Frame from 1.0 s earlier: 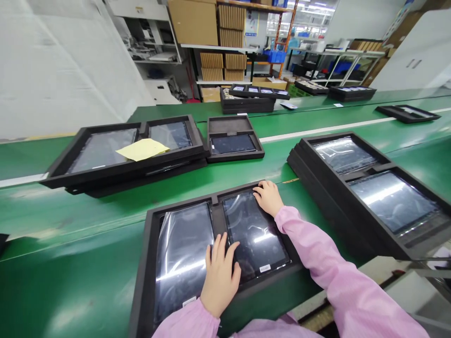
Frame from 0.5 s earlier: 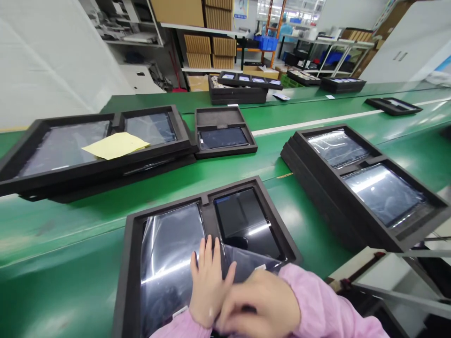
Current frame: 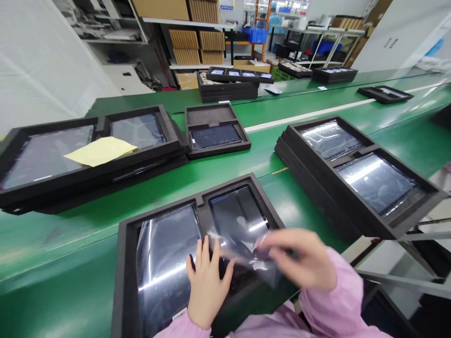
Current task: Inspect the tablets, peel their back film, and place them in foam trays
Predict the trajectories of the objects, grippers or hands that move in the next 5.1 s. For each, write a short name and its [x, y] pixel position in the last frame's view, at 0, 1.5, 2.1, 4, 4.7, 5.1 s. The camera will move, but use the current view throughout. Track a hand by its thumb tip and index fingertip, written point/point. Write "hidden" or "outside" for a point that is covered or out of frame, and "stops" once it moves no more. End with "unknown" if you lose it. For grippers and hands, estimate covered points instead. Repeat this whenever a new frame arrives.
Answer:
grey tablet: [240, 225] [189, 264] [176, 260] [175, 280] [171, 307] [173, 319]
grey tablet: [168, 265] hidden [180, 268] [190, 269] [187, 295] [189, 306]
left hand: [224, 259]/[217, 241] [163, 288]/[156, 271] [145, 271]/[147, 260] [137, 208]/[176, 208] [123, 227]/[172, 219] [122, 236]/[174, 224]

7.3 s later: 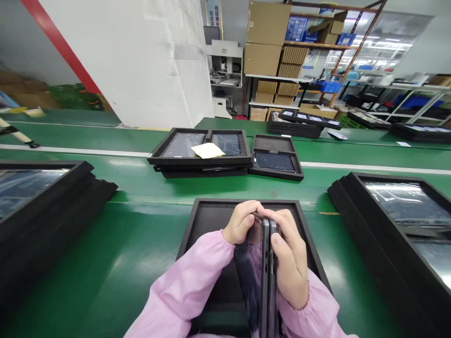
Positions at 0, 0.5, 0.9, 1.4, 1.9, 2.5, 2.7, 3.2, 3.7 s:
grey tablet: [262, 277] [258, 272] [255, 272] [241, 234] [238, 233] [239, 233] [238, 234] [238, 248] [232, 218]
grey tablet: [273, 277] [270, 273] [270, 268] [254, 231] [248, 229] [249, 229] [247, 231] [246, 242] [240, 214]
left hand: [253, 216]/[259, 223] [245, 202]/[255, 208] unknown
right hand: [271, 233]/[255, 215] [259, 249]/[259, 205] [261, 270]/[256, 220] [252, 235]/[251, 198] [247, 229]/[234, 219] [248, 227]/[234, 221] [247, 227]/[233, 221] [236, 240]/[231, 227] [236, 259]/[231, 231]

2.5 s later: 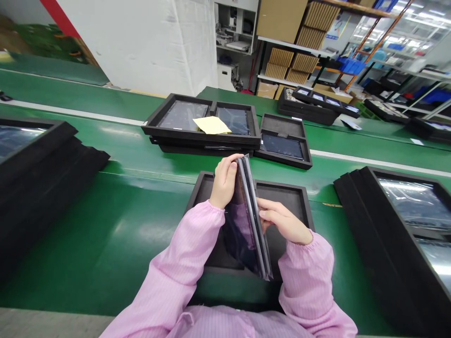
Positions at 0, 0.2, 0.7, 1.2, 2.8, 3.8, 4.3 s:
grey tablet: [247, 221] [245, 222] [245, 236] [241, 204] [254, 241] [242, 227] [249, 237]
grey tablet: [258, 218] [256, 219] [253, 231] [250, 201] [273, 240] [252, 226] [260, 236]
right hand: [257, 215]/[240, 207] [256, 216]/[239, 207] [243, 228]/[237, 213] [244, 248]/[238, 218] [265, 282]/[255, 231] [258, 239]/[263, 256] [258, 213]/[243, 201]

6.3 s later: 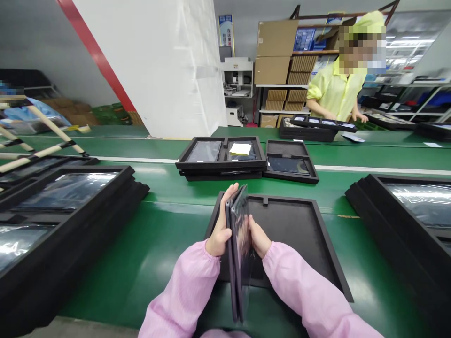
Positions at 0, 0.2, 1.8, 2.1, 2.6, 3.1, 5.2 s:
grey tablet: [234, 253] [238, 233] hidden hidden [234, 236] [243, 233] [243, 237]
grey tablet: [242, 249] [241, 229] [247, 227] [242, 234] [270, 238] [336, 235] [299, 234]
clear back film: hidden [241, 226] [196, 218] [243, 233] [270, 239] hidden hidden
clear back film: hidden hidden hidden hidden [234, 236] [243, 231] [199, 239]
left hand: [227, 232]/[237, 196] [236, 249]/[239, 233] [233, 257]/[233, 251] [229, 253]/[234, 245] [236, 251]/[238, 245] [234, 254]/[236, 245] [221, 269]/[225, 255]
right hand: [247, 212]/[234, 226] [254, 205]/[247, 219] [209, 273]/[214, 282] [276, 228]/[277, 223] [299, 241]/[303, 245] [353, 249]/[362, 249] [244, 256]/[247, 267]

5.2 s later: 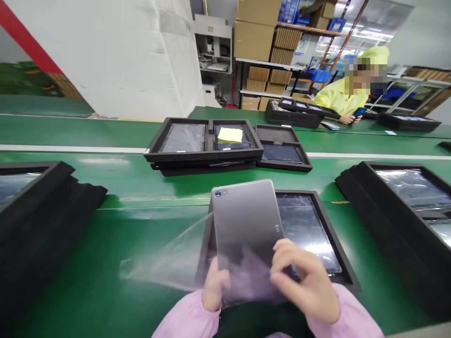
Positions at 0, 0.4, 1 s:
clear back film: [201, 263] [253, 239] hidden
right hand: [268, 275]/[273, 289] [283, 235]/[277, 225] [280, 244]/[270, 229]

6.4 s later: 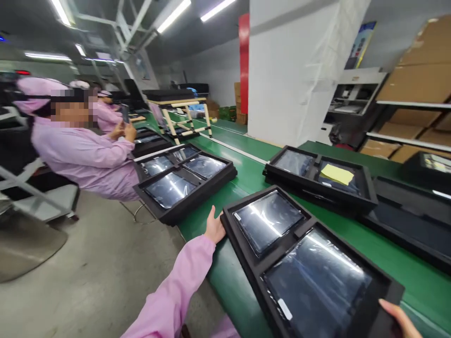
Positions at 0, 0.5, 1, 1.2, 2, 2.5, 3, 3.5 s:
black foam tray with two tablets: [292, 252] [337, 315] [317, 301] [314, 302] [317, 296] [315, 299] stops
clear screen film: [268, 219] [293, 264] [280, 259] [278, 264] [301, 278] [273, 236] [280, 256] [278, 258]
left hand: [214, 203]/[232, 205] [244, 265]/[244, 261] [223, 269]/[223, 269] [225, 266]/[225, 267] [243, 278]/[245, 250] [244, 268]/[241, 253] [256, 278]/[271, 267] [300, 325]/[319, 307]

